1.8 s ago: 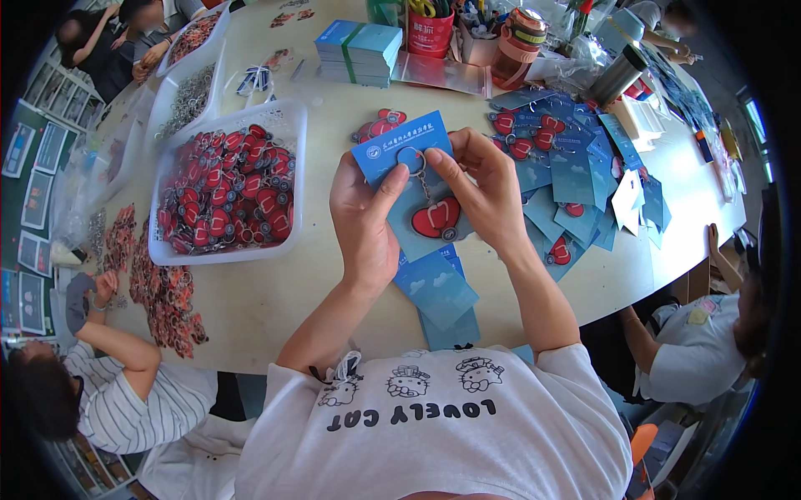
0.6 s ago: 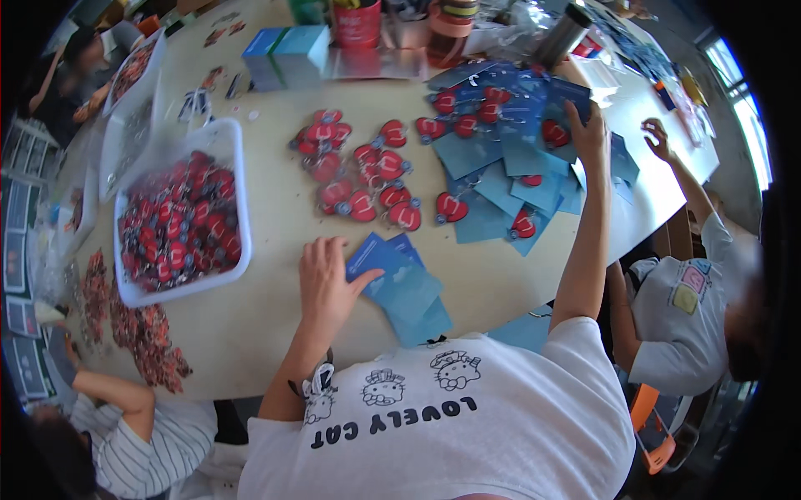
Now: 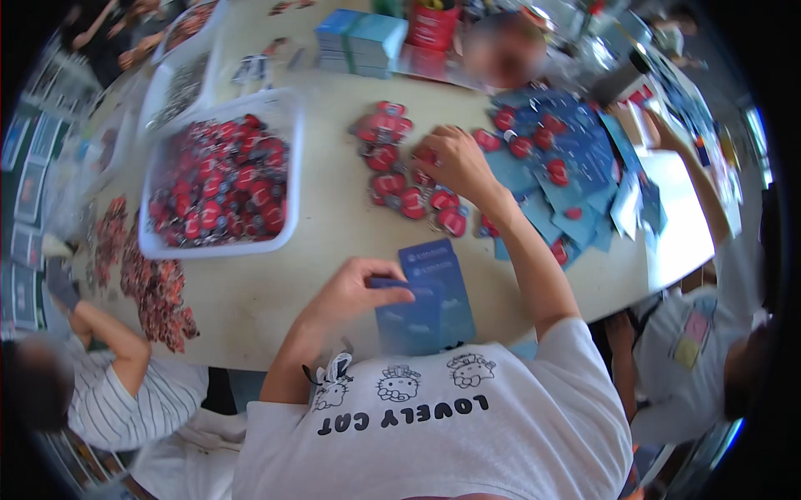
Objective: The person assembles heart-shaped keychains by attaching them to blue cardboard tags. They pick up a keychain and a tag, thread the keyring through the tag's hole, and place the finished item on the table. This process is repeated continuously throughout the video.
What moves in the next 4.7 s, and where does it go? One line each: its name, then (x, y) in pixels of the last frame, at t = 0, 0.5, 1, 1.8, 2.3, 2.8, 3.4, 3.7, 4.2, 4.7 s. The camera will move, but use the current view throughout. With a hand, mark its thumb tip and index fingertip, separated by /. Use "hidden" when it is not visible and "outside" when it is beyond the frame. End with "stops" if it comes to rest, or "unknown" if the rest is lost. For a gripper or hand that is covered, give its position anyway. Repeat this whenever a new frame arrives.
blue cardboard tag: (407, 315) (375, 284) (412, 168) (414, 171) (410, 175) (412, 181) (389, 163) (392, 161) (393, 165) (495, 175)
red heart keychain: (427, 156) (447, 147) (433, 208) (417, 211) (417, 218) (416, 221) (414, 221) (413, 222) (411, 222) (462, 220)
left hand: (408, 296)/(403, 290) (370, 260)/(369, 241) (407, 165)/(403, 148) (395, 160)/(391, 148) (397, 167)/(380, 136) (402, 170)/(382, 138) (389, 178)/(361, 152) (391, 176)/(368, 147) (387, 168)/(370, 136) (430, 199)/(425, 173)
right hand: (420, 164)/(423, 152) (466, 141)/(469, 143) (430, 160)/(443, 158) (421, 163)/(426, 151) (419, 165)/(423, 141) (429, 162)/(453, 119) (387, 218)/(407, 220) (397, 200)/(409, 183) (409, 164)/(422, 159) (522, 168)/(522, 161)

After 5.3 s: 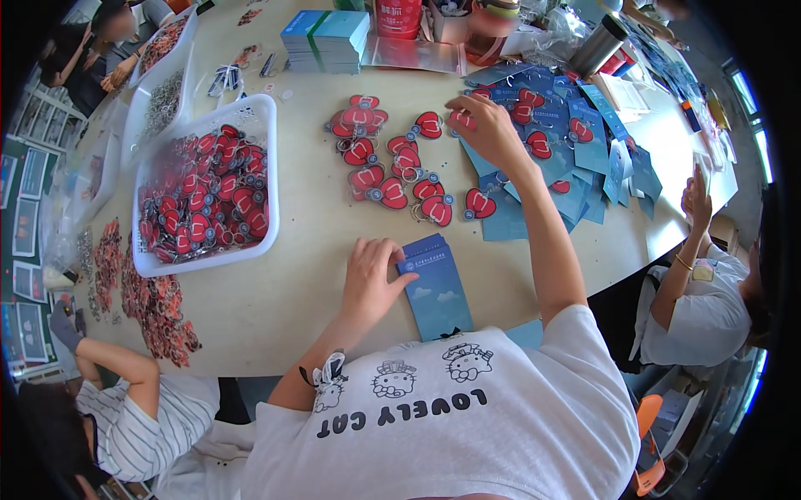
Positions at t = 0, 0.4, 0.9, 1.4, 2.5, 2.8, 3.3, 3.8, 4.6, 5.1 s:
blue cardboard tag: (437, 294) (435, 296) (415, 251) (357, 175) (515, 134) hidden hidden hidden hidden hidden
red heart keychain: hidden hidden (427, 188) (387, 200) (468, 148) hidden hidden hidden hidden hidden
blue cardboard tag: hidden hidden (432, 296) (432, 296) (432, 296) (432, 296) (387, 233) (368, 183) (373, 195) (357, 207)
red heart keychain: (393, 192) (393, 192) (393, 192) (393, 192) (393, 192) (393, 192) (393, 199) (393, 210) (406, 225) (402, 233)
left hand: (414, 278)/(398, 255) (418, 284)/(405, 272) (381, 254)/(374, 248) (343, 151)/(344, 150) (415, 237)/(399, 203) (426, 277)/(412, 252) (365, 227)/(365, 230) (373, 166)/(366, 157) (384, 168)/(370, 147) (375, 174)/(353, 148)
right hand: (451, 124)/(453, 107) (397, 137)/(402, 111) (416, 182)/(416, 169) (391, 159)/(392, 153) (538, 129)/(534, 119) (591, 113)/(619, 107) (416, 182)/(417, 177) (393, 170)/(399, 153) (402, 153)/(399, 145) (402, 168)/(397, 158)

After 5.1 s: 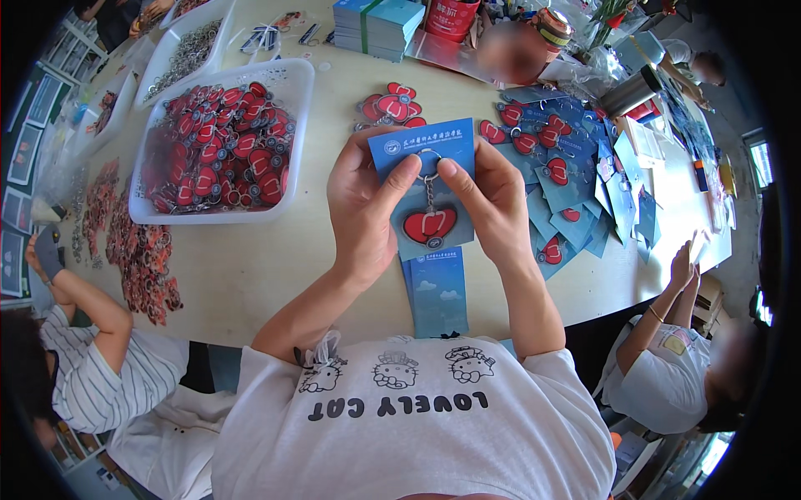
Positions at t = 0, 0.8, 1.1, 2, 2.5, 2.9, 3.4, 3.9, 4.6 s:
blue cardboard tag: (428, 185) (522, 190) (624, 151) hidden hidden hidden hidden hidden hidden
red heart keychain: (429, 225) (498, 214) (610, 160) hidden hidden hidden hidden hidden hidden
blue cardboard tag: (438, 294) (438, 294) (438, 294) (423, 277) (385, 266) (375, 259) (375, 250) (366, 230) (376, 236)
red heart keychain: hidden hidden hidden hidden hidden hidden (392, 141) (392, 141) (411, 133)
left hand: (417, 161)/(398, 131) (444, 242)/(438, 200) (432, 280)/(424, 248) (402, 272)/(395, 263) (371, 241)/(382, 234) (364, 215)/(379, 203) (364, 202)/(373, 185) (350, 188)/(358, 172) (343, 209)/(348, 186)
right hand: (443, 161)/(437, 151) (546, 175)/(548, 162) (637, 138)/(651, 136) (414, 177)/(432, 137) (424, 159)/(443, 127) (374, 117)/(400, 89) (409, 131)/(417, 122) (415, 136)/(413, 120) (434, 116)/(436, 106)

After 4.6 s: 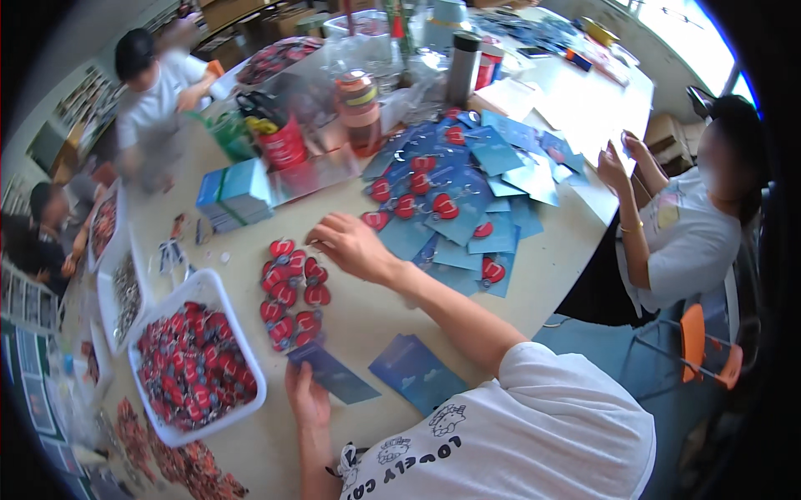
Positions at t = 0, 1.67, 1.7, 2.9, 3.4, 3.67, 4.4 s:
blue cardboard tag: (333, 374) (281, 295) (282, 295) (267, 295) (285, 298) (306, 293) (430, 172)
red heart keychain: (315, 270) (323, 307) (324, 307) (319, 298) (332, 307) (343, 308) hidden
left hand: (306, 362)/(300, 341) (284, 279)/(260, 263) (286, 279)/(261, 264) (283, 292)/(265, 279) (290, 290)/(269, 277) (307, 286)/(285, 273) (356, 359)/(328, 334)
right hand: (318, 248)/(313, 241) (287, 265)/(288, 252) (288, 266)/(288, 252) (300, 262)/(298, 236) (298, 276)/(307, 270) (315, 275)/(319, 269) (351, 265)/(338, 243)

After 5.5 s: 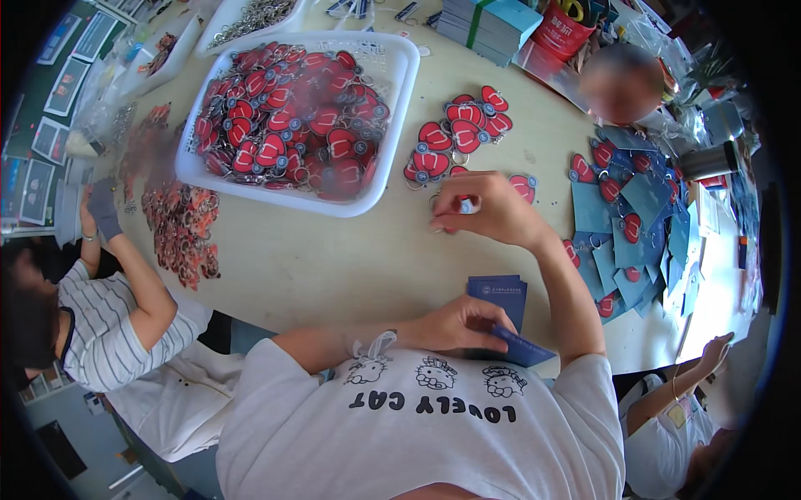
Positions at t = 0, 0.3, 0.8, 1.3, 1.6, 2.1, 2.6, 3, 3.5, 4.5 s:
blue cardboard tag: (522, 346) (406, 169) (484, 189) (479, 194) (485, 215) (472, 196) (470, 195) (478, 201) (537, 204) (605, 209)
red heart keychain: (461, 207) (504, 216) (490, 219) (481, 233) (484, 249) (483, 242) (482, 242) (492, 242) (510, 231) (584, 179)
blue cardboard tag: (498, 301) (498, 301) (498, 301) (498, 301) (498, 301) (498, 301) (498, 301) (498, 301) (498, 301) (497, 325)
left hand: (499, 344)/(503, 337) (389, 167)/(393, 151) (474, 181)/(471, 162) (467, 184)/(459, 154) (477, 196)/(464, 166) (464, 194)/(450, 176) (462, 200)/(443, 181) (471, 196)/(452, 171) (491, 212)/(481, 185) (478, 301)/(468, 294)
right hand: (451, 222)/(452, 212) (510, 208)/(516, 207) (491, 173)/(499, 170) (490, 181)/(504, 144) (490, 200)/(502, 160) (492, 210)/(494, 186) (486, 217)/(489, 189) (493, 196)/(510, 177) (554, 193)/(561, 181) (454, 202)/(454, 194)

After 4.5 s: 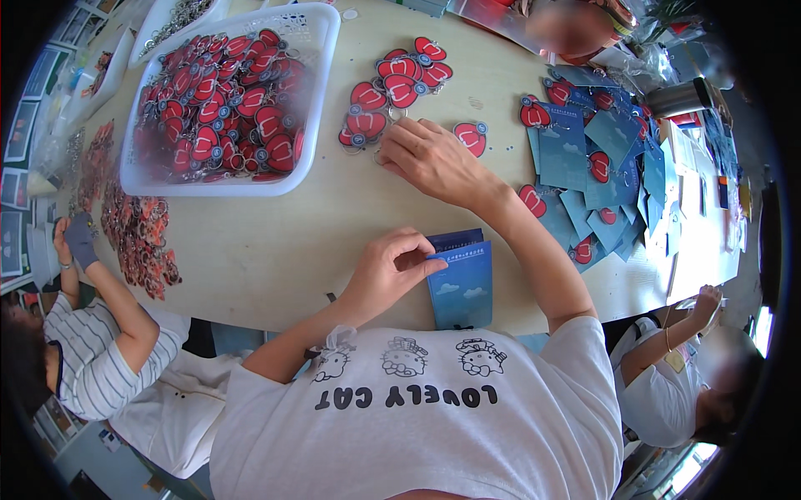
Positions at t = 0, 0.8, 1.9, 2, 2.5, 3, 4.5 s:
blue cardboard tag: (461, 285) (432, 153) (577, 138) (561, 101) stops
blue cardboard tag: hidden (453, 218) (453, 218) (453, 218) (453, 218) (453, 218) (447, 184)
red heart keychain: (368, 96) (368, 96) (368, 96) (368, 96) (368, 96) (451, 159) (441, 227)
left hand: (438, 263)/(426, 256) (435, 144)/(418, 110) (446, 236)/(430, 183) (448, 238)/(431, 180) (443, 226)/(436, 159) (421, 234)/(410, 195) (446, 160)/(451, 142)
right hand: (396, 162)/(394, 153) (453, 122)/(460, 117) (587, 113)/(606, 87) (547, 108)/(557, 81) (415, 117)/(405, 108) (482, 158)/(474, 160) (467, 183)/(471, 164)

